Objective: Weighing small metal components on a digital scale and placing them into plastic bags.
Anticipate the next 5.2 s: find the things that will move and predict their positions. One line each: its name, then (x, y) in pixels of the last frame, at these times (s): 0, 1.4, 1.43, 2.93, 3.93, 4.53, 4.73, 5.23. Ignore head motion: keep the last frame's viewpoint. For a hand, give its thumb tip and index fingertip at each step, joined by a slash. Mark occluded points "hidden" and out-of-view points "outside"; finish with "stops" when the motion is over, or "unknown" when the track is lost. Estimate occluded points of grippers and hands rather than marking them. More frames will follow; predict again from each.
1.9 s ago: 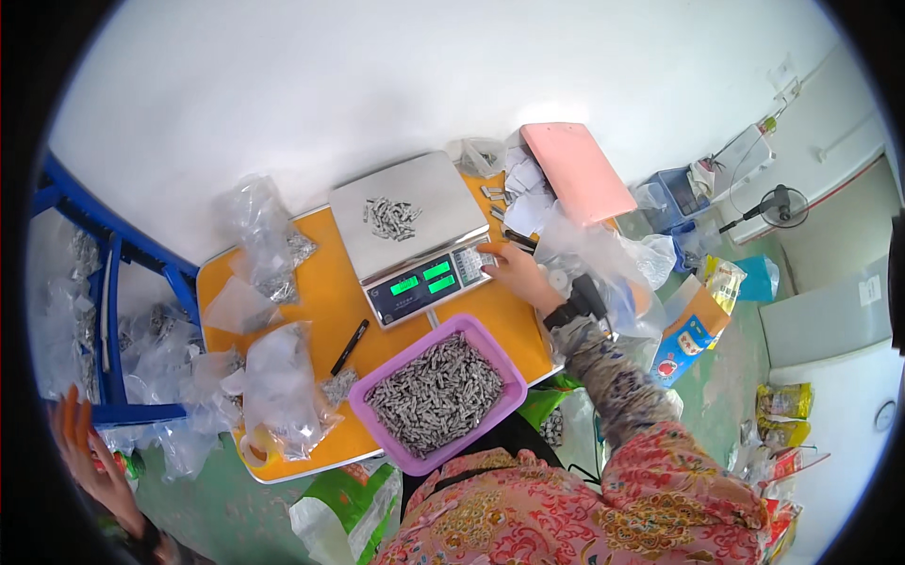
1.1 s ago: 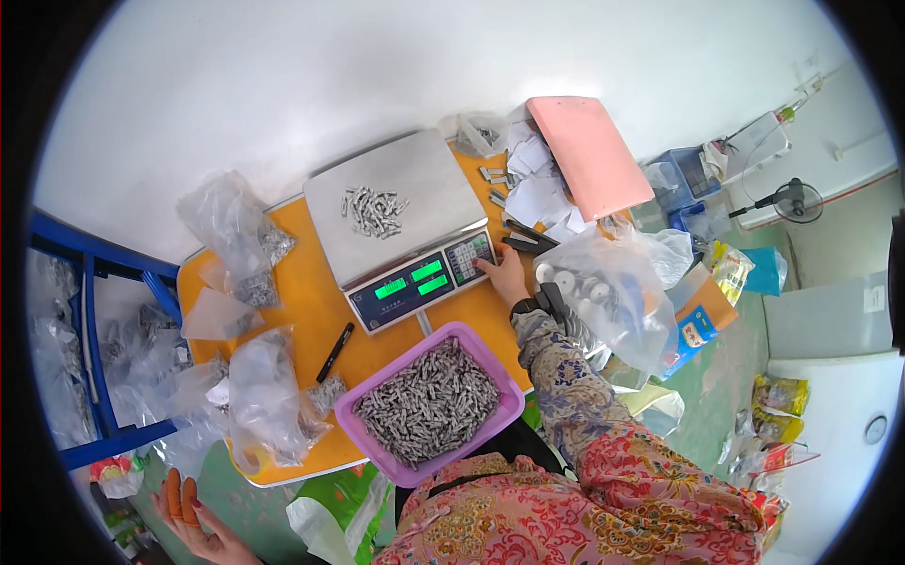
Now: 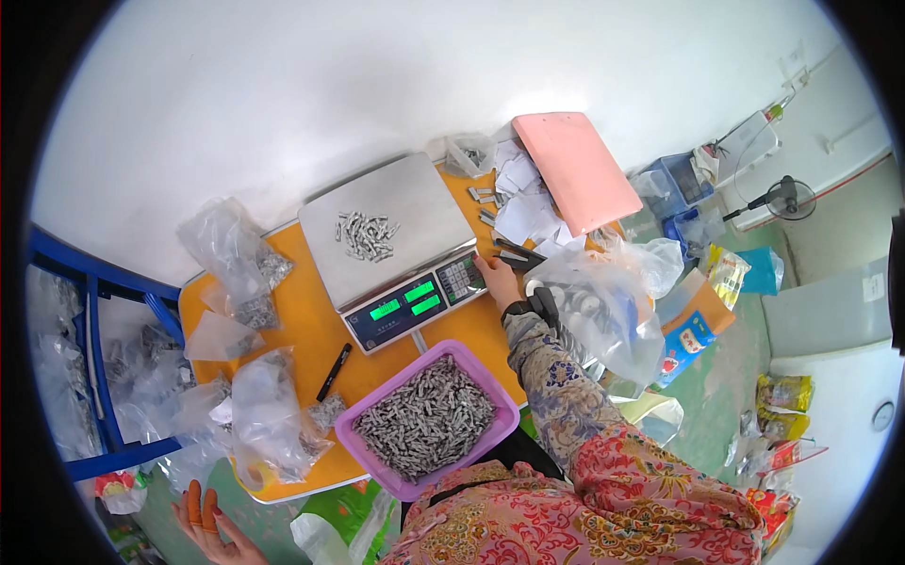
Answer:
left hand: (215, 511)/(208, 493) (369, 506)/(358, 492) (369, 507)/(358, 493) (379, 504)/(367, 489) (379, 502)/(368, 485) stops
right hand: (475, 258)/(484, 262) (452, 364)/(449, 354) (440, 370)/(435, 361) (406, 430)/(398, 426) (472, 290)/(480, 279) (478, 291)/(486, 279) stops

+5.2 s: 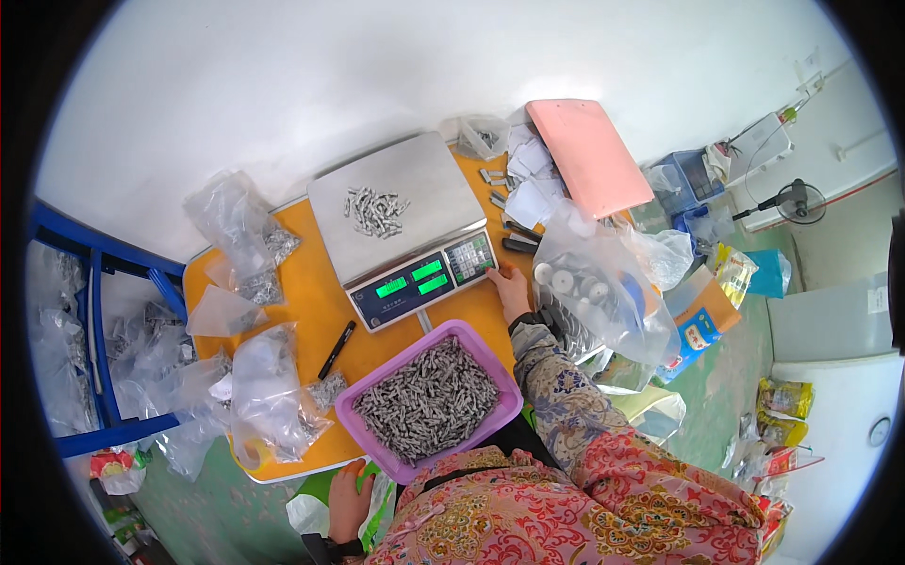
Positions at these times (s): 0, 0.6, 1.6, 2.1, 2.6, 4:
right hand: (487, 268)/(493, 259) (488, 268)/(494, 261) (495, 266)/(495, 263) (491, 267)/(494, 264) (492, 268)/(494, 261) (377, 248)/(372, 192)

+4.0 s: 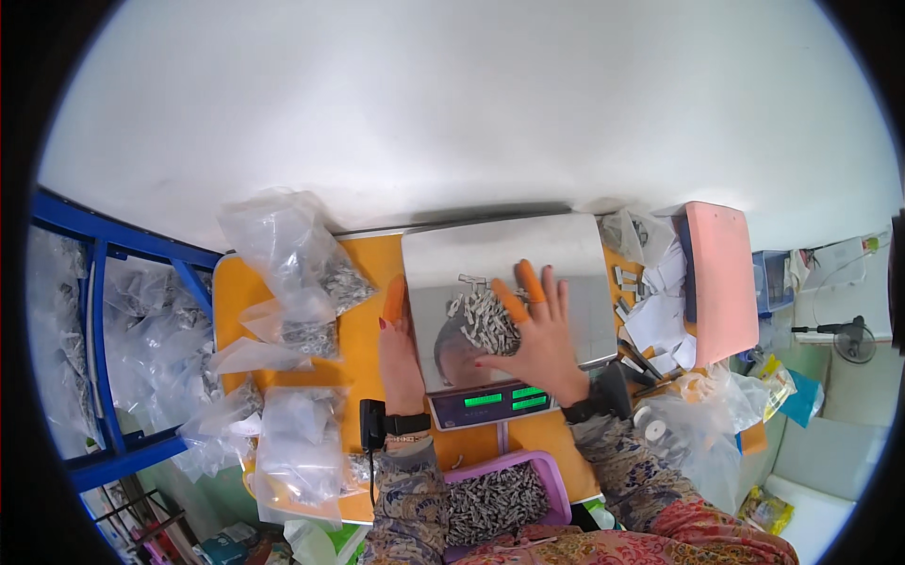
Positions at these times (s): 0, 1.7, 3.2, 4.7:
handful of small metal components: (488, 319) (381, 421) hidden (496, 303)
right hand: (481, 354)/(496, 282) (365, 418)/(370, 410) (363, 498)/(366, 490) (530, 270)/(513, 260)

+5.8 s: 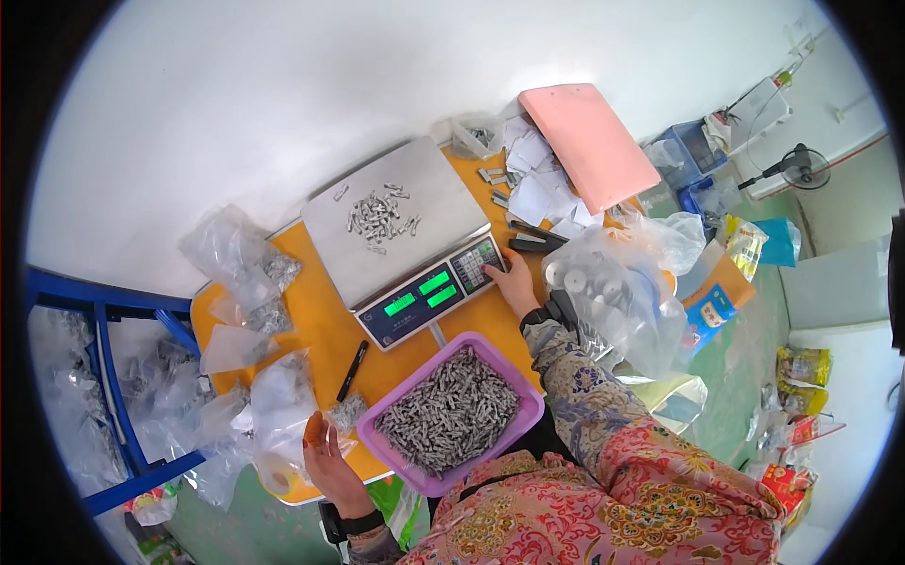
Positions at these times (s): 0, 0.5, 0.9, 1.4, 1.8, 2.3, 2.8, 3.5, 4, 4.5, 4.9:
right hand: (484, 268)/(499, 251) (477, 279)/(495, 252) (474, 279)/(496, 263) (488, 247)/(491, 245) (484, 244)/(492, 244) (509, 316)/(511, 304) (520, 339)/(520, 330) (518, 343)/(515, 335) (521, 341)/(518, 334) (512, 301)/(509, 292) (505, 307)/(506, 300)

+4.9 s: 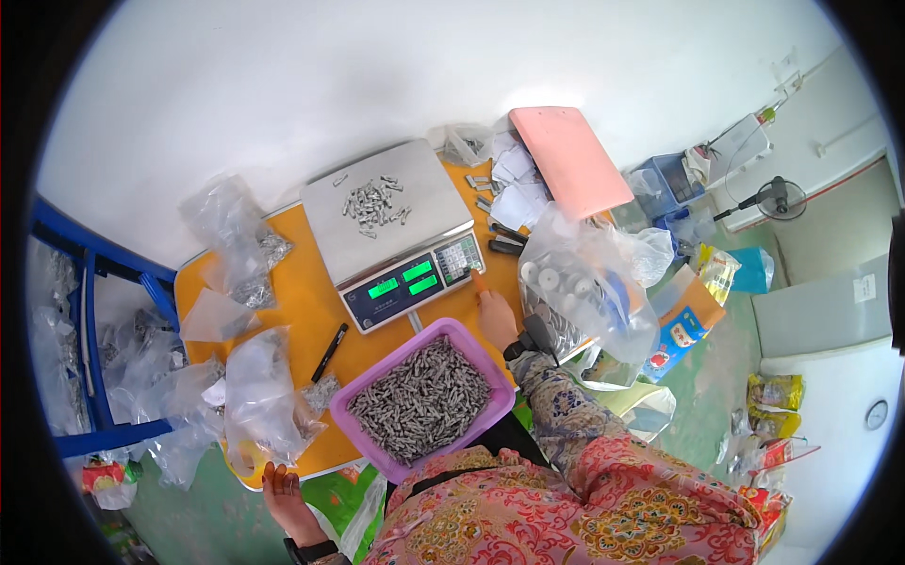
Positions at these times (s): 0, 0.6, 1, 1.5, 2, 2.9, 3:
left hand: (262, 480)/(269, 464) (268, 455)/(276, 440) (266, 454)/(274, 439) (267, 457)/(275, 442) (266, 461)/(273, 446) (262, 433)/(269, 415) (262, 427)/(267, 409)
right hand: (481, 305)/(482, 299) (483, 308)/(483, 297) (482, 312)/(480, 298) (476, 309)/(476, 302) (485, 310)/(482, 299) (409, 229)/(410, 200) (394, 219)/(393, 191)

